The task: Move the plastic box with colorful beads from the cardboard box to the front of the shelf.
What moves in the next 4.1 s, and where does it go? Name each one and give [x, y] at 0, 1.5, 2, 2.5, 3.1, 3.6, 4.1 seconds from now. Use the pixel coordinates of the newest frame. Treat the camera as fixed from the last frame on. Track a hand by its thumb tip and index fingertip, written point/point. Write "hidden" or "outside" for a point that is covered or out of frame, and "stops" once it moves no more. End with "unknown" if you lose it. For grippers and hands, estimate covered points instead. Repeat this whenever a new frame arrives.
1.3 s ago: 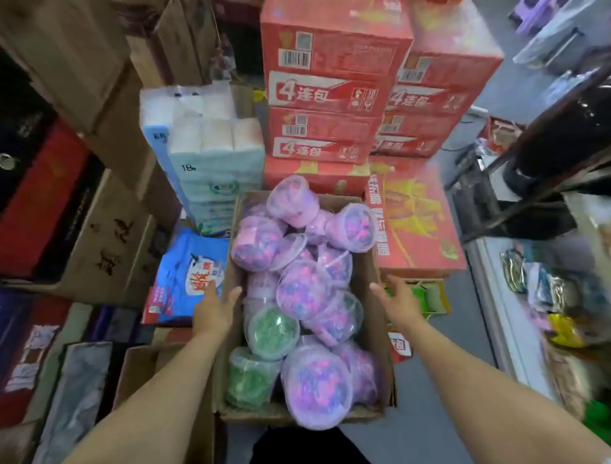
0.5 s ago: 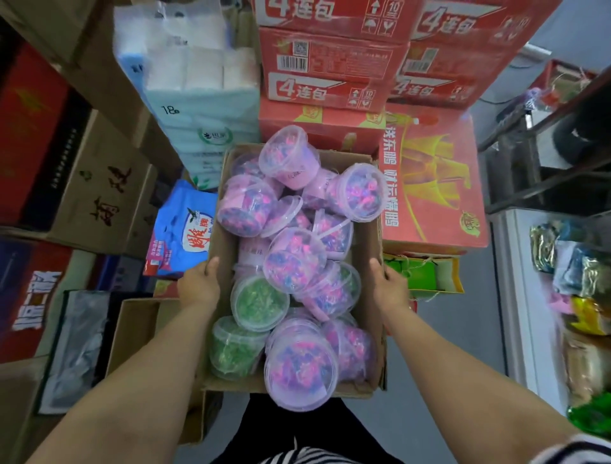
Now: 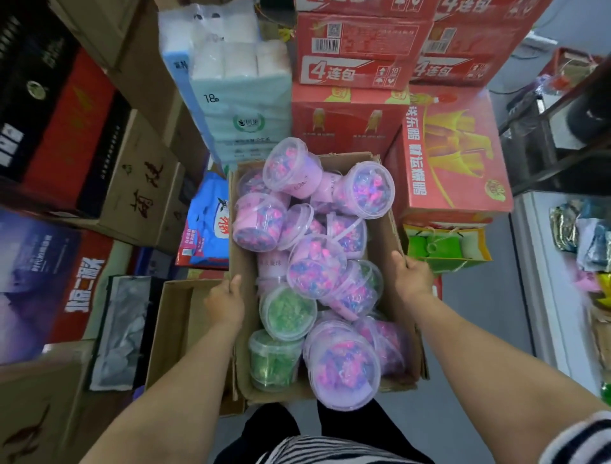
open cardboard box: [320, 282] outside hidden hidden hidden hidden hidden
left hand: [235, 276]/[234, 284] outside outside unknown
right hand: [395, 253]/[393, 273] outside unknown

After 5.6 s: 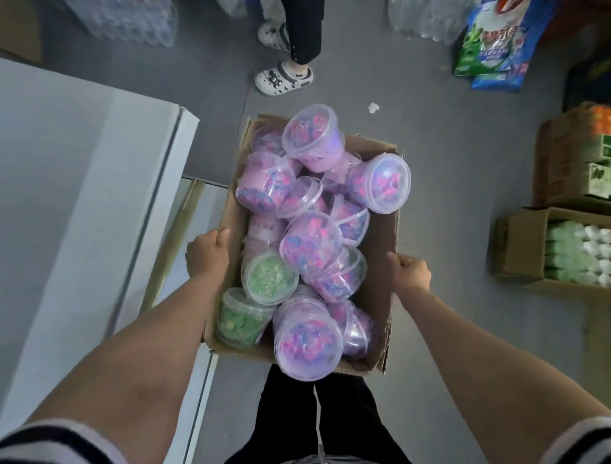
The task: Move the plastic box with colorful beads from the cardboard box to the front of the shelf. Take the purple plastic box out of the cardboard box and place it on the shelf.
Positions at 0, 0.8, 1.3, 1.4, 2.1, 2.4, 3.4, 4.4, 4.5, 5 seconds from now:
open cardboard box: [305, 247] [305, 251] [314, 259] stops
purple bead tub: [308, 344] [308, 344] [308, 344] [308, 344] [309, 348] [292, 346] [276, 366] [240, 454] outside outside
purple bead tub: [310, 242] [310, 242] [310, 242] [310, 242] [303, 252] [277, 288] [261, 300] [252, 313] [253, 334] outside
left hand: [222, 230]/[219, 249] [219, 234]/[221, 250] [268, 278]/[263, 284] [282, 303]/[277, 314] [296, 361]/[280, 363] [277, 364]/[265, 369] [263, 392]/[258, 394] outside outside outside
right hand: [391, 254]/[396, 275] [390, 252]/[386, 267] [351, 244]/[353, 248] [343, 247]/[347, 242] [316, 232]/[327, 227] [286, 246]/[284, 263] [259, 312]/[280, 304] [257, 329]/[272, 297] [260, 351]/[271, 313] outside

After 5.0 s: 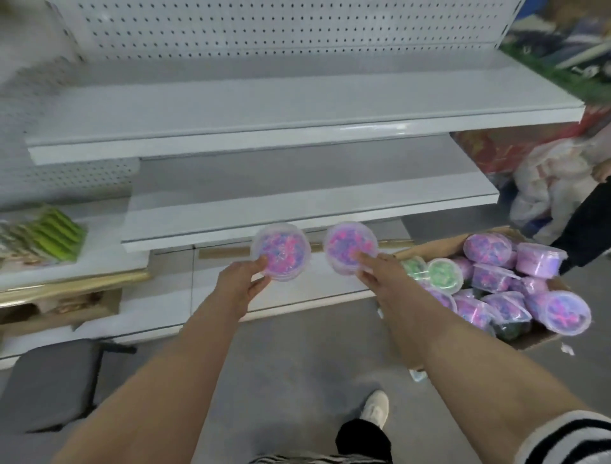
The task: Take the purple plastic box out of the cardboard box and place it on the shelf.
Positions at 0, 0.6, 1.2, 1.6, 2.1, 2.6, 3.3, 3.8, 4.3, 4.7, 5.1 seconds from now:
purple bead tub: [281, 252] [92, 105] [93, 55] [110, 63] [106, 56] [114, 62] [113, 56] [104, 51] [104, 51] [104, 51] hidden
purple bead tub: [350, 247] [201, 84] [164, 28] [166, 25] [175, 52] [167, 51] [155, 44] [157, 46] [157, 46] [157, 46] hidden
left hand: [269, 259]/[262, 262] [57, 101]/[82, 122] [72, 36]/[85, 65] [82, 33]/[86, 66] [119, 45]/[104, 38] [120, 55]/[103, 43] [111, 46]/[97, 39] [117, 21]/[105, 16] [227, 56]/[210, 32] [417, 179]/[389, 149] [534, 240]/[499, 209]
right hand: [354, 251]/[363, 254] [209, 73]/[224, 90] [169, 16]/[181, 34] [169, 13]/[176, 23] [172, 27]/[193, 50] [157, 55]/[163, 44] [138, 46]/[153, 32] [156, 23]/[174, 1] [273, 58]/[305, 33] [481, 198]/[522, 168] [606, 268]/outside

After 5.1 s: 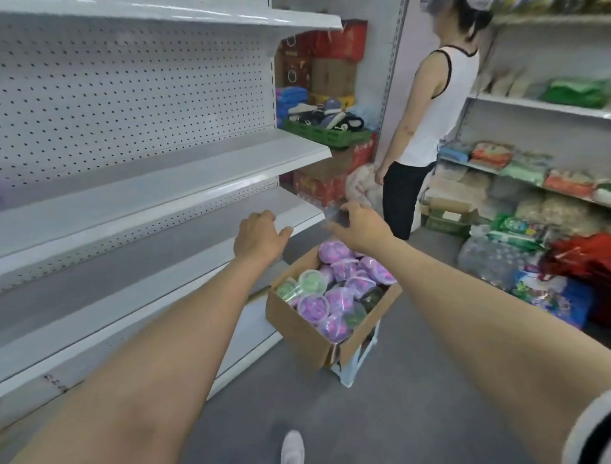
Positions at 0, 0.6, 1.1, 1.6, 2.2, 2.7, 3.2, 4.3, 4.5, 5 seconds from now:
purple bead tub: [313, 309] [313, 309] [315, 308] [320, 309] [313, 296] [313, 296] [306, 298] [221, 306] [149, 320] outside
purple bead tub: [340, 300] [340, 300] [341, 297] [343, 302] [342, 300] [340, 304] [337, 305] [268, 288] [218, 286] [59, 213]
left hand: [289, 224]/[272, 216] [315, 256]/[303, 259] [315, 288]/[307, 298] [314, 296]/[310, 300] [309, 286]/[306, 291] [308, 285]/[305, 292] [302, 287]/[300, 297] [216, 308]/[217, 321] [137, 323]/[141, 333] outside
right hand: [328, 224]/[346, 212] [348, 253]/[357, 256] [343, 281]/[351, 289] [344, 285]/[350, 293] [341, 283]/[350, 292] [336, 286]/[345, 293] [334, 288]/[343, 295] [274, 282]/[276, 288] [225, 275]/[227, 282] [69, 196]/[79, 214]

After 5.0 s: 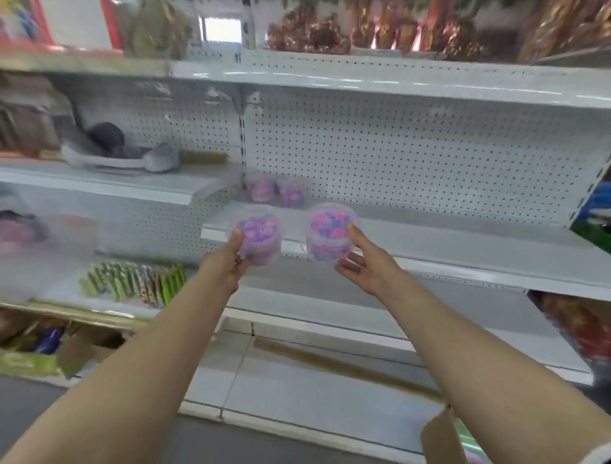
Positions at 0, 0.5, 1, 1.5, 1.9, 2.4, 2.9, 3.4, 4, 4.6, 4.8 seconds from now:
purple bead tub: [257, 236] [248, 202] [253, 209] [252, 206] [253, 207] [254, 205] [255, 199] [253, 195] [248, 194] stops
purple bead tub: [330, 232] [298, 197] [300, 202] [296, 213] [292, 213] [290, 211] [287, 204] [283, 201] stops
left hand: [243, 228]/[247, 241] [235, 187]/[230, 205] [239, 189]/[229, 205] [247, 200]/[245, 197] [248, 202]/[245, 196] [248, 202]/[247, 195] [250, 196]/[249, 189] [250, 192]/[250, 183] [352, 192]/[343, 188] [578, 315]/[550, 297] [608, 349]/[580, 331]
right hand: [344, 225]/[340, 239] [305, 184]/[307, 201] [299, 187]/[303, 204] [293, 195]/[303, 212] [281, 197]/[297, 195] [271, 205]/[282, 199] [269, 197]/[280, 191] [270, 196]/[284, 182] [376, 199]/[397, 191] outside outside

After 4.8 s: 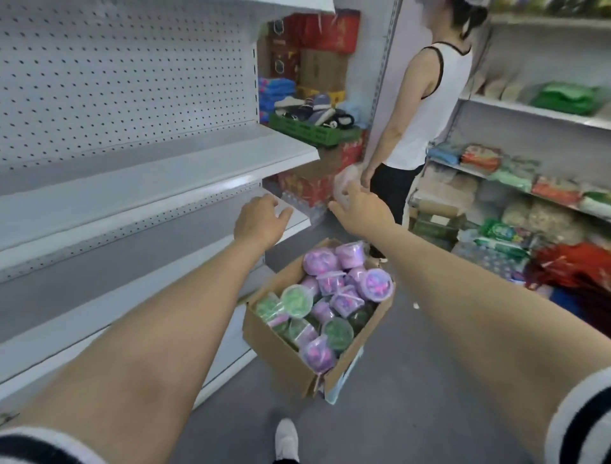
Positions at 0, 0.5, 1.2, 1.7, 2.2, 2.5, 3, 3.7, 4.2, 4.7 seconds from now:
purple bead tub: [331, 282] [331, 282] [331, 282] [334, 282] [334, 282] [325, 281] [313, 277] [132, 332] outside outside
purple bead tub: [375, 284] [375, 284] [375, 283] [373, 288] [370, 291] [369, 290] [356, 275] [202, 304] outside outside
left hand: [289, 206]/[275, 202] [313, 240]/[302, 249] [329, 264]/[315, 275] [330, 265]/[323, 284] [332, 267]/[327, 281] [328, 269]/[320, 284] [314, 265]/[307, 282] [127, 335]/[124, 345] outside outside
right hand: [333, 202]/[349, 194] [352, 246]/[362, 247] [371, 268]/[371, 262] [371, 274]/[375, 274] [372, 277]/[376, 278] [370, 276]/[374, 278] [362, 265]/[367, 272] [212, 288]/[223, 298] outside outside

